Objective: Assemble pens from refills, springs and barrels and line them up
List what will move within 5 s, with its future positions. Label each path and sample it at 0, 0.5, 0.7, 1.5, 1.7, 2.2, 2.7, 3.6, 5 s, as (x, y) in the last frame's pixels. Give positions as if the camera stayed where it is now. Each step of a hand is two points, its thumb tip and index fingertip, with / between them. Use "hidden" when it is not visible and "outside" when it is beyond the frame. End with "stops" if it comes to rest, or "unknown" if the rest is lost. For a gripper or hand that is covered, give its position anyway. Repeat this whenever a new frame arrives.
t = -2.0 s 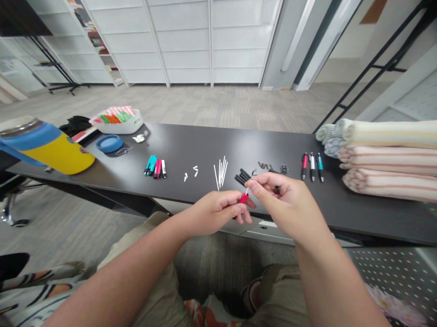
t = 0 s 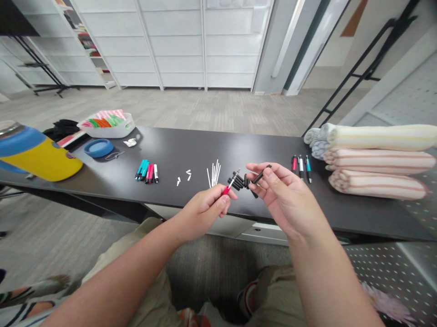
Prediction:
black pen front tube: (259, 177) (263, 172) (261, 172) (255, 178) (255, 177) (249, 181) (241, 188) (234, 197) (228, 197)
left hand: (229, 197)/(234, 202) (231, 202)/(236, 206) (233, 203)/(237, 207) (230, 204)/(235, 207) (230, 203)/(236, 207) (230, 203)/(235, 206) (230, 202)/(234, 207) (226, 200)/(226, 202) (221, 199)/(221, 202)
right hand: (264, 169)/(259, 170) (267, 169)/(265, 166) (265, 170)/(262, 166) (257, 174)/(255, 170) (258, 174)/(255, 169) (250, 181)/(249, 173) (241, 190)/(241, 182) (237, 195)/(247, 209) (230, 199)/(231, 204)

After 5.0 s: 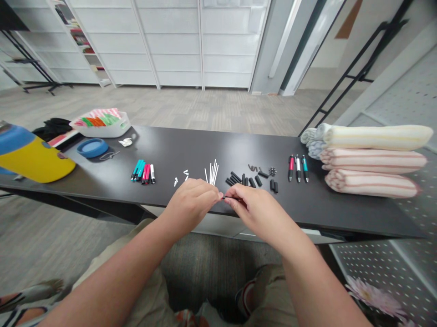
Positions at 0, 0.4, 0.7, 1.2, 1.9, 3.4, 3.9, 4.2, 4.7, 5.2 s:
red pen barrel with refill: hidden hidden hidden (216, 189) (211, 194) (209, 190) (214, 194) (217, 198) stops
black pen front tube: (226, 197) (231, 199) (230, 200) (225, 185) (225, 185) (223, 184) (228, 190) (229, 197) stops
black rubber pen grip: (277, 188) (277, 188) (277, 188) (277, 188) (278, 187) (243, 181) (245, 187) (242, 195) (240, 197) (238, 200)
left hand: (219, 200)/(219, 202) (221, 201)/(221, 203) (217, 207)/(223, 204) (217, 194)/(220, 186) (217, 195)/(219, 188) (215, 192)/(218, 187) (218, 198)/(223, 191) (221, 204)/(225, 195) (221, 204)/(219, 200) (223, 206)/(220, 200)
right hand: (228, 200)/(229, 204) (229, 202)/(231, 207) (226, 203)/(234, 215) (287, 172)/(279, 167) (279, 194)/(279, 186) (243, 187)/(241, 181) (242, 192)/(238, 188) (240, 201)/(236, 197) (235, 201)/(232, 199) (233, 204)/(230, 203)

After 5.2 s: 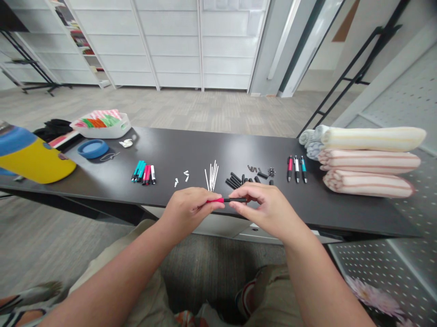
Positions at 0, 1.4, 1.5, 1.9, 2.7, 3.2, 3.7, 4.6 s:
black rubber pen grip: (238, 200) (236, 198) (235, 199) (235, 201) (235, 204) (234, 202) (229, 195) (234, 202)
left hand: (223, 206)/(220, 201) (217, 205)/(219, 200) (217, 205)/(219, 201) (217, 206)/(220, 202) (219, 207)/(222, 204) (221, 213)/(228, 206) (221, 204)/(224, 202) (226, 210)/(227, 209)
right hand: (233, 204)/(230, 203) (237, 204)/(234, 200) (236, 204)/(232, 201) (233, 206)/(230, 203) (231, 209)/(228, 209) (232, 209)/(227, 203) (281, 177)/(278, 172) (276, 180)/(275, 180)

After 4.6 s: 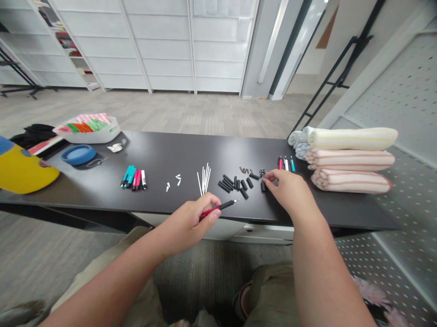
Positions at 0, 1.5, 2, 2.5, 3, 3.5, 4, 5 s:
red pen barrel with refill: (209, 213) (203, 208) (204, 210) (204, 212) (205, 212) hidden hidden (190, 184)
black rubber pen grip: (226, 204) (221, 204) (221, 207) (221, 210) (222, 213) (221, 209) (217, 200) (201, 193)
silver pen tip cone: (264, 177) (230, 203) (229, 207) (229, 210) hidden hidden hidden (208, 198)
left hand: (218, 213)/(219, 212) (216, 212)/(217, 204) (215, 214)/(219, 208) (215, 215)/(219, 209) (215, 218)/(222, 210) (210, 215)/(219, 205) (203, 202)/(209, 199) (179, 167)/(187, 170)
right hand: (268, 181)/(267, 181) (232, 204)/(234, 208) (231, 211)/(230, 214) (230, 214)/(237, 222) (228, 216)/(239, 224) (228, 210)/(237, 224) (225, 201)/(242, 215) (209, 203)/(210, 209)

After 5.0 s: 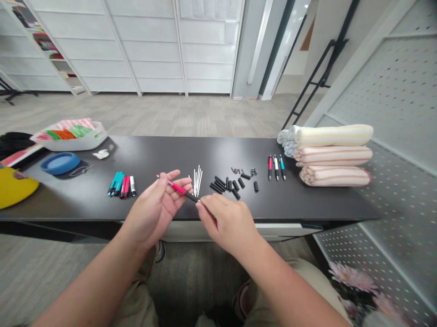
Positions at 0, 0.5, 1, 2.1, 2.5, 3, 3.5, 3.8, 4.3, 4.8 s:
red pen barrel with refill: (179, 189) (138, 191) (141, 192) (157, 196) (163, 198) (166, 202) (190, 201) (204, 200) (257, 181) (297, 182)
black rubber pen grip: (191, 197) (165, 217) (168, 220) (172, 231) (173, 236) (173, 238) (201, 229) (217, 223) (243, 214) (272, 205)
silver pen tip cone: (199, 202) (170, 221) (172, 226) (174, 237) (175, 243) (174, 243) (200, 235) (215, 231) (239, 223) (264, 212)
left hand: (166, 172)/(176, 174) (131, 174)/(134, 204) (140, 176)/(137, 205) (159, 181)/(151, 209) (163, 179)/(158, 213) (160, 178)/(162, 216) (186, 193)/(186, 216) (204, 206)/(211, 213) (219, 238)/(219, 236) (219, 242)/(210, 245)
right hand: (199, 207)/(202, 213) (209, 207)/(206, 203) (195, 215)/(200, 220) (195, 216)/(201, 223) (194, 217)/(201, 223) (196, 217)/(201, 223) (199, 209)/(195, 207) (202, 204)/(199, 203) (265, 161)/(257, 176) (303, 166)/(306, 172)

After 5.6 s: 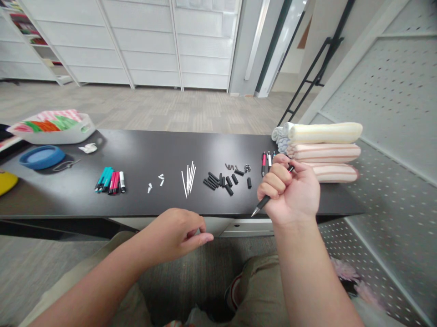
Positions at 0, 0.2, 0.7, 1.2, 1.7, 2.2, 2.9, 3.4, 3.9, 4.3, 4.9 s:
red pen barrel with refill: (284, 176) (286, 173) (285, 175) (286, 170) (283, 175) (278, 171) (223, 192) (227, 195) (228, 197) (221, 191) (209, 205)
black rubber pen grip: (263, 203) (263, 202) (262, 204) (262, 204) (260, 206) (258, 205) (210, 216) (211, 221) (212, 222) (208, 215) (187, 208)
left hand: (210, 238)/(200, 241) (210, 238)/(200, 240) (210, 238)/(199, 241) (210, 238)/(199, 241) (210, 238)/(200, 241) (210, 238)/(201, 240) (212, 225)/(197, 234) (211, 227)/(202, 234) (212, 231)/(201, 237) (210, 221)/(202, 230) (188, 213)/(188, 210)
right hand: (289, 160)/(291, 164) (299, 155)/(292, 164) (288, 161)/(289, 163) (297, 154)/(284, 161) (287, 162)/(287, 166) (300, 149)/(278, 161) (233, 171)/(223, 192) (231, 179)/(228, 194) (229, 181)/(227, 190) (232, 171)/(219, 189) (223, 200)/(231, 214)

